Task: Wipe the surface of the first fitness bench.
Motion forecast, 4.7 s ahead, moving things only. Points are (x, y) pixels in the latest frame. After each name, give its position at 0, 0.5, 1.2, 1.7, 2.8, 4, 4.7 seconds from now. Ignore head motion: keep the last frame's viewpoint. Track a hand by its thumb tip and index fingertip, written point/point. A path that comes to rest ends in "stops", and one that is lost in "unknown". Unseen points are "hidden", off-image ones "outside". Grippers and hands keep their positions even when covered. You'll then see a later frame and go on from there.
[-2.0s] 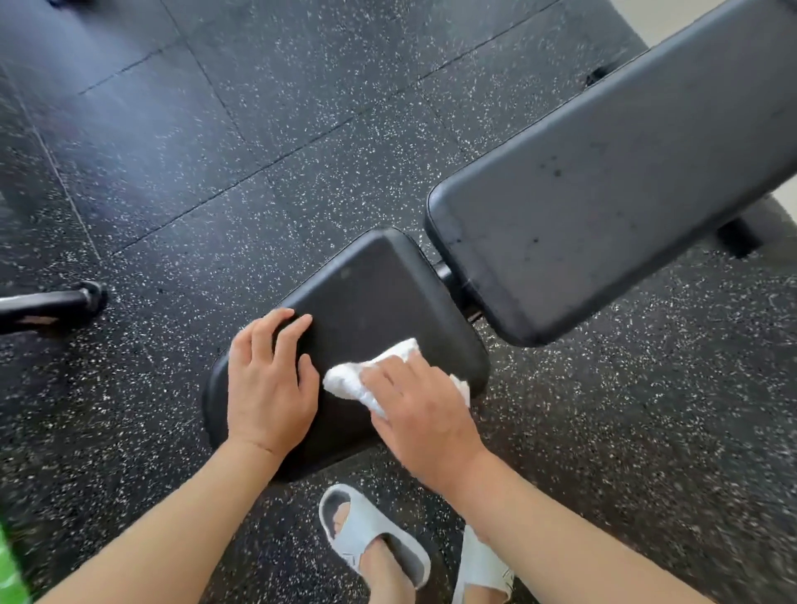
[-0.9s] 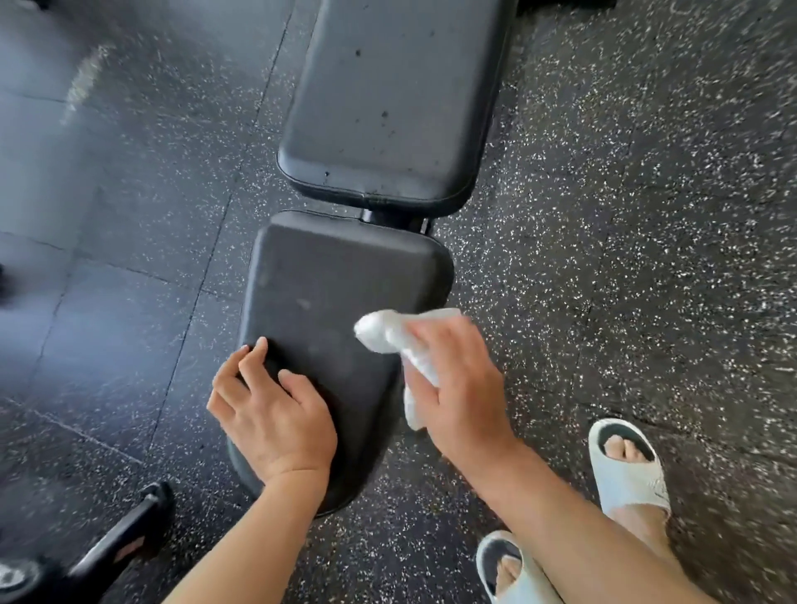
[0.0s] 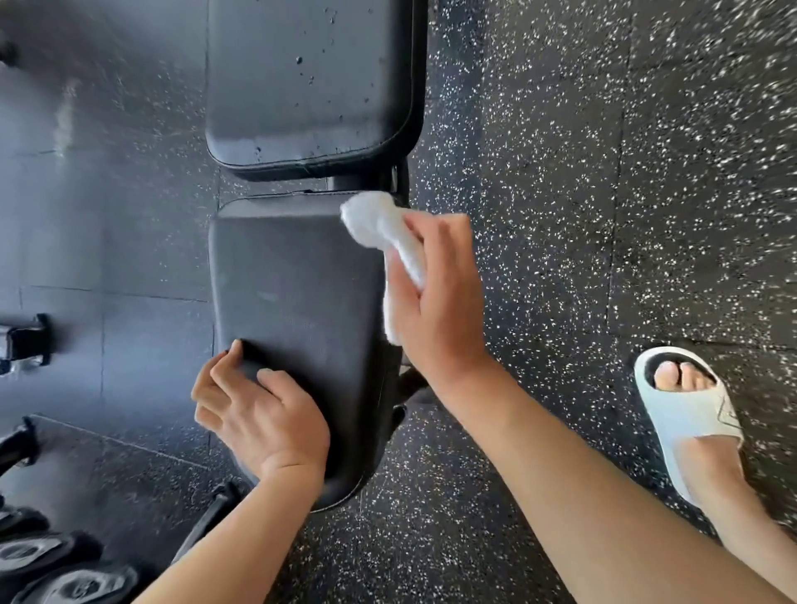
white cleaning cloth: (392, 243) (389, 511) (261, 312) (275, 288) (294, 260) (314, 282) (278, 475)
left hand: (261, 378)/(239, 355) (263, 379)/(243, 354) (266, 379)/(241, 356) (266, 376)/(241, 354) (269, 375)/(247, 353) (270, 392)/(239, 361) (302, 527)/(271, 512)
right hand: (399, 257)/(403, 224) (390, 509)/(375, 489) (268, 310)/(264, 295) (287, 277)/(280, 276) (302, 251)/(285, 243) (331, 276)/(304, 274) (298, 467)/(281, 465)

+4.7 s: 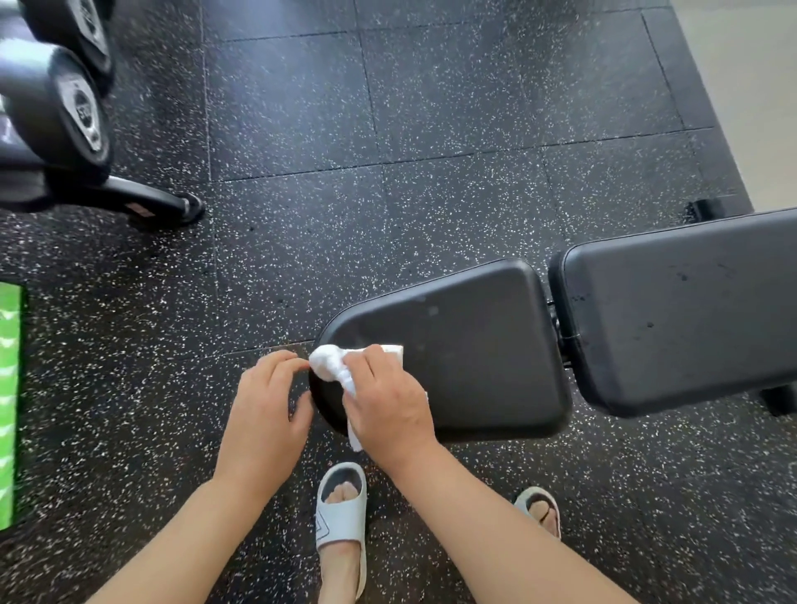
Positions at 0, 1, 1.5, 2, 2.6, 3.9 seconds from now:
white cleaning cloth: (345, 374) (613, 362) (582, 331) (566, 247) (610, 267) (573, 249)
left hand: (305, 400)/(306, 369) (519, 342)/(529, 316) (535, 289)/(529, 266) (530, 289)/(521, 262) stops
right hand: (358, 390)/(354, 375) (628, 372)/(624, 355) (595, 344)/(592, 323) (579, 257)/(578, 241) (623, 271)/(617, 254) (593, 255)/(580, 242)

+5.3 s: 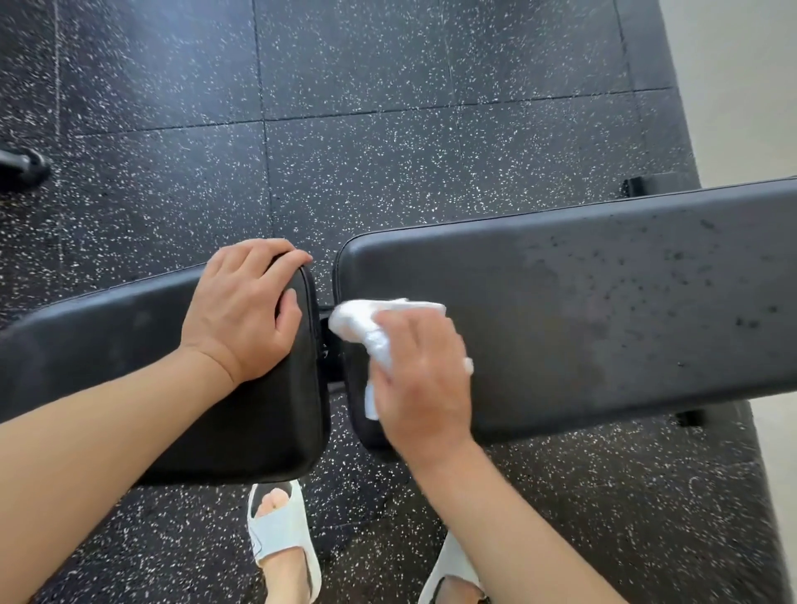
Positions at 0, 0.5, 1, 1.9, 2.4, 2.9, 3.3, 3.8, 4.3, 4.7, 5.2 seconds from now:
white cleaning cloth: (375, 336) (534, 371) (339, 354) (494, 190) (529, 191) (529, 191) (527, 192) (343, 223) (513, 203) (363, 222) (455, 377)
right hand: (389, 344)/(382, 320) (541, 381)/(535, 346) (356, 362)/(347, 337) (491, 191)/(500, 188) (535, 193)/(537, 185) (540, 194)/(536, 183) (536, 194)/(533, 184) (346, 215)/(361, 223) (515, 202)/(522, 196) (370, 223)/(381, 225) (474, 393)/(465, 357)

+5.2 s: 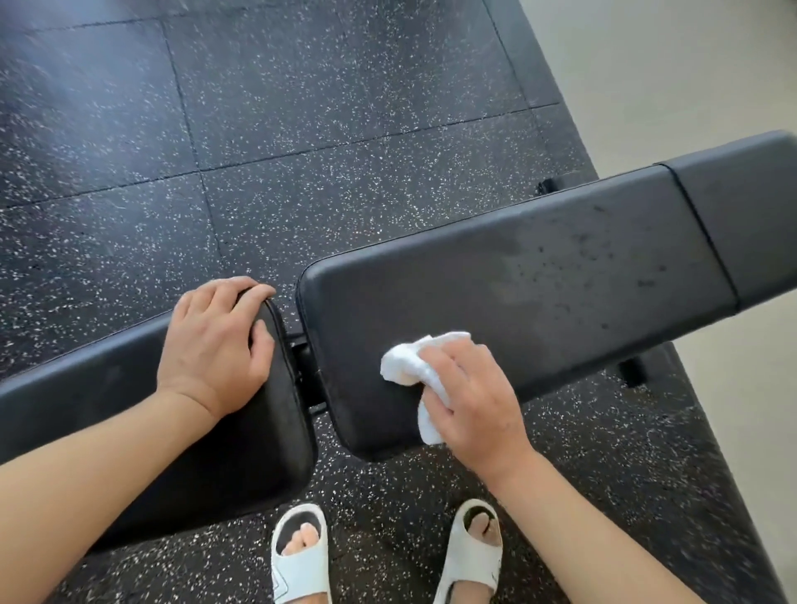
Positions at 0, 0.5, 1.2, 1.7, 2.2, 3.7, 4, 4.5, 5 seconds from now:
white cleaning cloth: (423, 372) (320, 292) (326, 283) (409, 374) (506, 362) (458, 225) (505, 330) (430, 376) (568, 341)
left hand: (259, 322)/(263, 290) (256, 325)/(256, 290) (257, 326)/(257, 292) (275, 330)/(298, 288) (425, 265)/(410, 235) (420, 267)/(405, 237) (422, 265)/(407, 234) stops
right hand: (443, 383)/(428, 353) (334, 305)/(331, 280) (338, 293)/(332, 268) (433, 385)/(405, 362) (522, 372)/(504, 348) (472, 232)/(464, 220) (524, 338)/(506, 320) (435, 394)/(431, 367) (576, 358)/(572, 327)

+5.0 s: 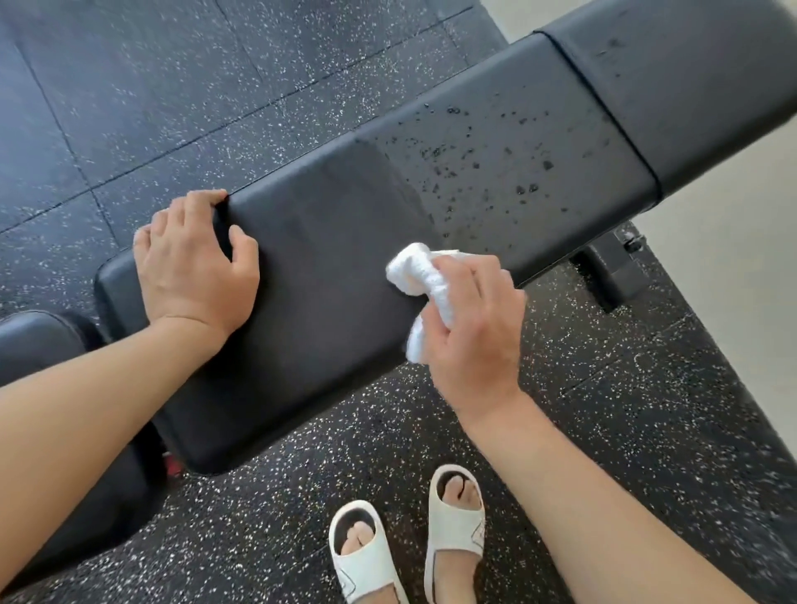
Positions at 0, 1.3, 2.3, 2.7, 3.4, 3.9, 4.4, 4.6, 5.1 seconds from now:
white cleaning cloth: (427, 284) (324, 144) (341, 118) (327, 125) (414, 181) (376, 229) (322, 279) (395, 278) (563, 210)
left hand: (235, 228)/(220, 203) (233, 231)/(220, 201) (233, 233)/(218, 201) (233, 231)/(216, 198) (235, 229)/(216, 200) (238, 237)/(225, 200) (274, 255)/(292, 215) (332, 241)/(351, 199) (415, 146)/(396, 103)
right hand: (440, 302)/(430, 265) (344, 151)/(343, 133) (357, 124)/(359, 117) (337, 127)/(343, 116) (429, 206)/(426, 171) (394, 239)/(384, 209) (344, 302)/(332, 261) (423, 295)/(403, 262) (588, 220)/(564, 194)

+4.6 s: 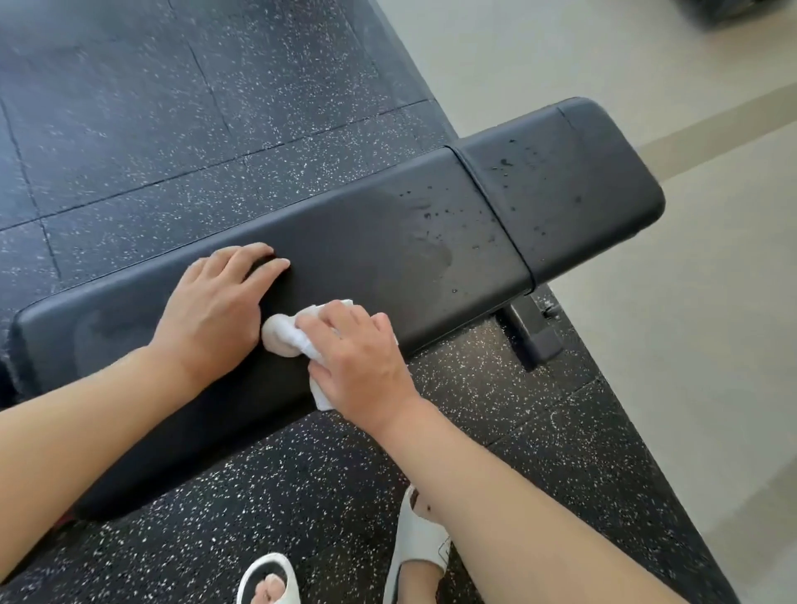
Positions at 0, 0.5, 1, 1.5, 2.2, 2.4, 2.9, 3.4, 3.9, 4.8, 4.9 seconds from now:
white cleaning cloth: (303, 340) (452, 293) (390, 222) (367, 168) (394, 149) (392, 144) (475, 273) (424, 145) (443, 269) (421, 189) (377, 167)
left hand: (249, 305)/(274, 267) (335, 228)/(323, 192) stops
right hand: (326, 357)/(312, 326) (471, 302)/(455, 279) (406, 226)/(397, 209) (379, 169)/(381, 166) (405, 150)/(407, 147) (403, 146)/(407, 144) (492, 280)/(481, 258) (434, 145)/(435, 144) (464, 271)/(450, 258) (427, 202)/(428, 188) (388, 172)/(386, 163)

